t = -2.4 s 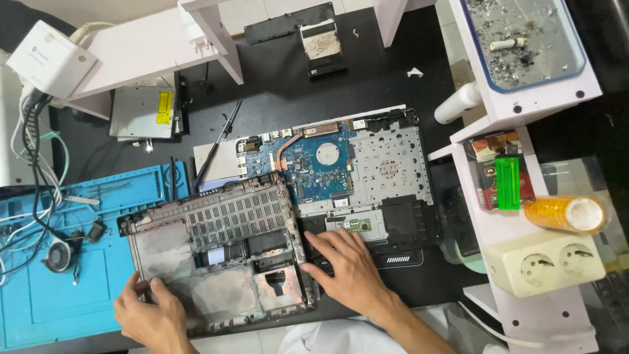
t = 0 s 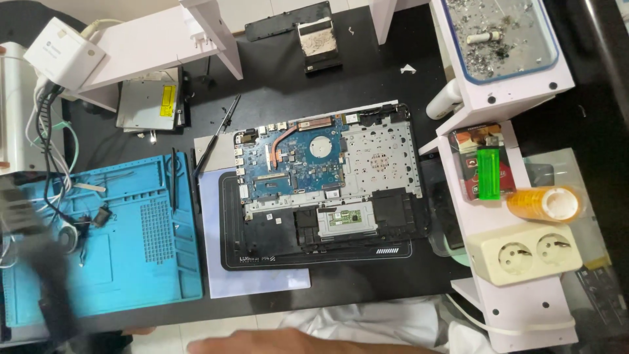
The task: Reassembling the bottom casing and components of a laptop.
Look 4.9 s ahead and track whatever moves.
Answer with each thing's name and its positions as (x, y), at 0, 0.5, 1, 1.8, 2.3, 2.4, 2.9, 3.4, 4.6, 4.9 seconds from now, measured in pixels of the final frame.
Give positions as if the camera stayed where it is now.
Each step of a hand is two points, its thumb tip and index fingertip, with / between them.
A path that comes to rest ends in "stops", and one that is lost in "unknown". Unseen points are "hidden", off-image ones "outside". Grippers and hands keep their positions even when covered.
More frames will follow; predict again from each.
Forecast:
black laptop bottom casing: hidden (205, 229) (320, 209) (336, 195) (337, 191) (336, 190) (335, 190) (332, 192) (325, 216) (324, 213)
laptop body with blue motherboard: (330, 185) (330, 185) (330, 185) (330, 185) (330, 185) (330, 185) (330, 185) (325, 186) (320, 213) (318, 211)
right hand: outside/(213, 328) (354, 249)/(357, 215) (418, 226)/(415, 207) (429, 222)/(442, 191) (421, 213)/(439, 187) (419, 213)/(438, 188) (417, 213)/(438, 185) (421, 208)/(438, 183) (414, 220)/(425, 205) (415, 220)/(427, 202)

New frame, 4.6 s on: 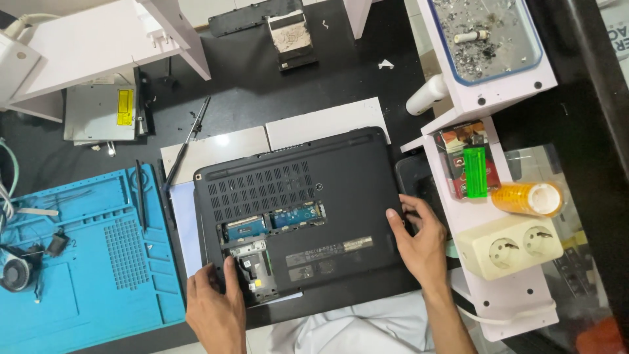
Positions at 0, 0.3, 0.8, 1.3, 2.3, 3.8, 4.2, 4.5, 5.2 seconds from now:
black laptop bottom casing: (303, 216) (302, 213) (300, 212) (298, 213) (298, 214) (274, 230) (278, 243) (276, 254) (278, 270)
laptop body with blue motherboard: (297, 215) (296, 214) (292, 208) (292, 211) (294, 216) (269, 207) (275, 230) (273, 240) (277, 257)
left hand: (228, 260)/(210, 267) (225, 260)/(209, 266) (213, 266)/(194, 253) (219, 270)/(199, 257) (231, 275)/(207, 259) (131, 287)/(118, 251) (121, 306)/(133, 269) (87, 325)/(118, 279) (175, 297)/(169, 272)
right hand: (391, 212)/(400, 197) (392, 213)/(402, 194) (390, 222)/(392, 193) (391, 228)/(396, 202) (385, 238)/(395, 209) (426, 185)/(433, 151) (447, 204)/(423, 180) (456, 210)/(426, 187) (461, 234)/(427, 205)

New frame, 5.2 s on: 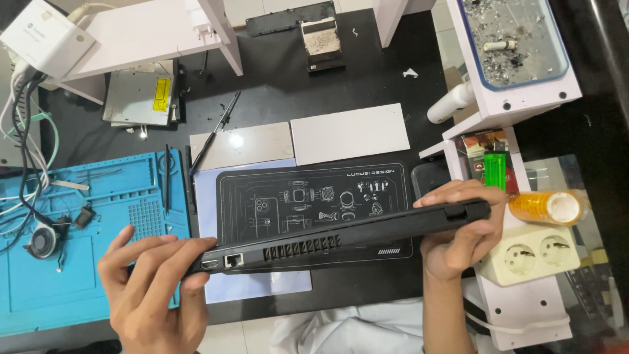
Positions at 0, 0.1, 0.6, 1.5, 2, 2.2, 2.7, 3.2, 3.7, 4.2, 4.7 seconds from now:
black laptop bottom casing: (310, 248) (311, 248) (315, 251) (302, 258) (307, 253) (317, 255) (329, 248) (302, 251) (305, 254) stops
laptop body with blue motherboard: (310, 235) (311, 235) (315, 240) (300, 244) (305, 239) (314, 243) (330, 235) (303, 237) (306, 241) (308, 239) (309, 236)
left hand: (211, 262)/(206, 240) (211, 260)/(206, 240) (283, 252)/(270, 231) (435, 237)/(406, 205) (440, 239)/(410, 205) (446, 237)/(413, 204) (315, 232)/(296, 231) (171, 232)/(174, 232) (87, 269)/(169, 255) (101, 270)/(179, 252) (142, 255)/(182, 244)
right hand: (490, 228)/(453, 202) (490, 228)/(454, 202) (490, 232)/(458, 202) (495, 230)/(454, 202) (499, 226)/(455, 200) (500, 238)/(456, 201) (495, 243)/(454, 199) (496, 250)/(461, 204) (506, 252)/(465, 205) (509, 251)/(470, 207) (511, 248)/(472, 205)

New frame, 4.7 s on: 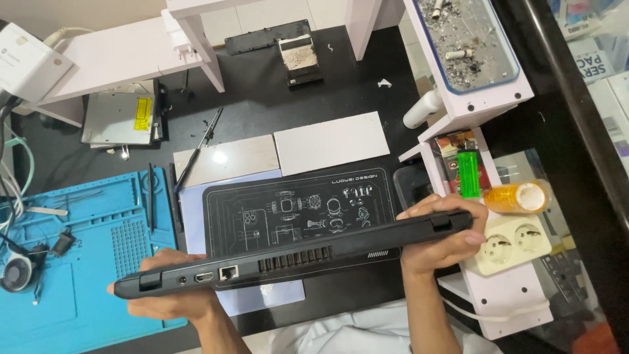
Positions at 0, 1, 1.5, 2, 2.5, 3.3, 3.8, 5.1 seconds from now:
black laptop bottom casing: (297, 262) (281, 245) (298, 196) (316, 190) (309, 193) (303, 194) (309, 193) (297, 210)
laptop body with blue motherboard: (297, 248) (282, 231) (295, 132) (317, 160) (309, 165) (303, 170) (309, 169) (297, 189)
left hand: (130, 282)/(170, 267) (110, 260)/(96, 262) (123, 130)/(126, 171) (183, 145)/(196, 191) (175, 154)/(205, 184) outside/(158, 177) (112, 221)/(163, 170) (214, 201)/(223, 189)
right hand: (481, 241)/(445, 204) (480, 218)/(439, 202) (406, 206)/(380, 199) (459, 189)/(439, 149) (453, 189)/(448, 144) (463, 193)/(457, 144) (470, 192)/(461, 150) (481, 214)/(464, 158)

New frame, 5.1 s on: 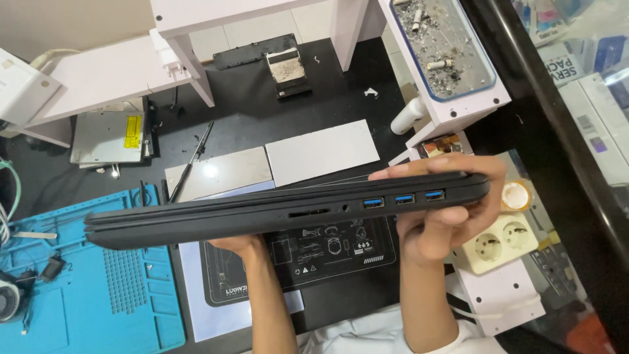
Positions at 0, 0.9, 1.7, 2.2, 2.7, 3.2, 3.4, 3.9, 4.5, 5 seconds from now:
black laptop bottom casing: (290, 219) (268, 243) (290, 253) (290, 236) (287, 226) stops
laptop body with blue motherboard: (290, 199) (278, 270) (297, 273) (300, 242) (294, 228) (294, 223) stops
black L-shaped access cover: (273, 59) (273, 59) (273, 59) (273, 59) (273, 59) (273, 59) (273, 59) (273, 59) (273, 72) (322, 175)
left hand: (208, 214)/(217, 202) (58, 233)/(107, 246) (171, 183)/(176, 212) (171, 210)/(188, 244) (184, 213)/(191, 224) (205, 211)/(184, 213) (216, 211)/(185, 215) (213, 211)/(186, 217) (206, 209)/(188, 214) (207, 211)/(190, 216)
right hand: (456, 214)/(442, 164) (372, 251)/(374, 232) (394, 228)/(378, 215) (389, 189)/(369, 193) (361, 169)/(357, 169) (347, 173)/(358, 156) (348, 173)/(359, 156) (317, 138)/(322, 115) (306, 93)/(306, 87) (345, 104)/(341, 108)

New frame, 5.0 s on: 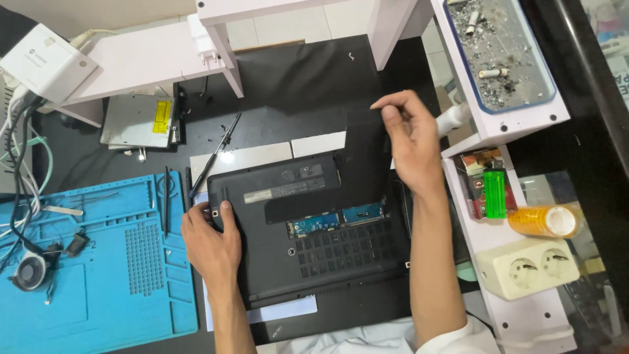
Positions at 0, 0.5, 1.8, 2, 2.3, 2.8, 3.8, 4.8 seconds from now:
black L-shaped access cover: (354, 182) (345, 198) (353, 200) (354, 201) (352, 201) (355, 202) (354, 202) (347, 203)
left hand: (226, 205)/(209, 207) (280, 214)/(270, 201) (306, 218)/(307, 213) (308, 218)/(306, 212) (309, 219)/(306, 211) (312, 221)/(310, 210) (312, 223)/(311, 209) (373, 243)/(371, 205)
right hand: (387, 106)/(381, 110) (357, 134)/(352, 138) (354, 142)/(358, 143) (352, 142)/(356, 142) (352, 143)/(355, 142) (351, 150)/(359, 149) (339, 162)/(342, 153) (336, 174)/(334, 152)

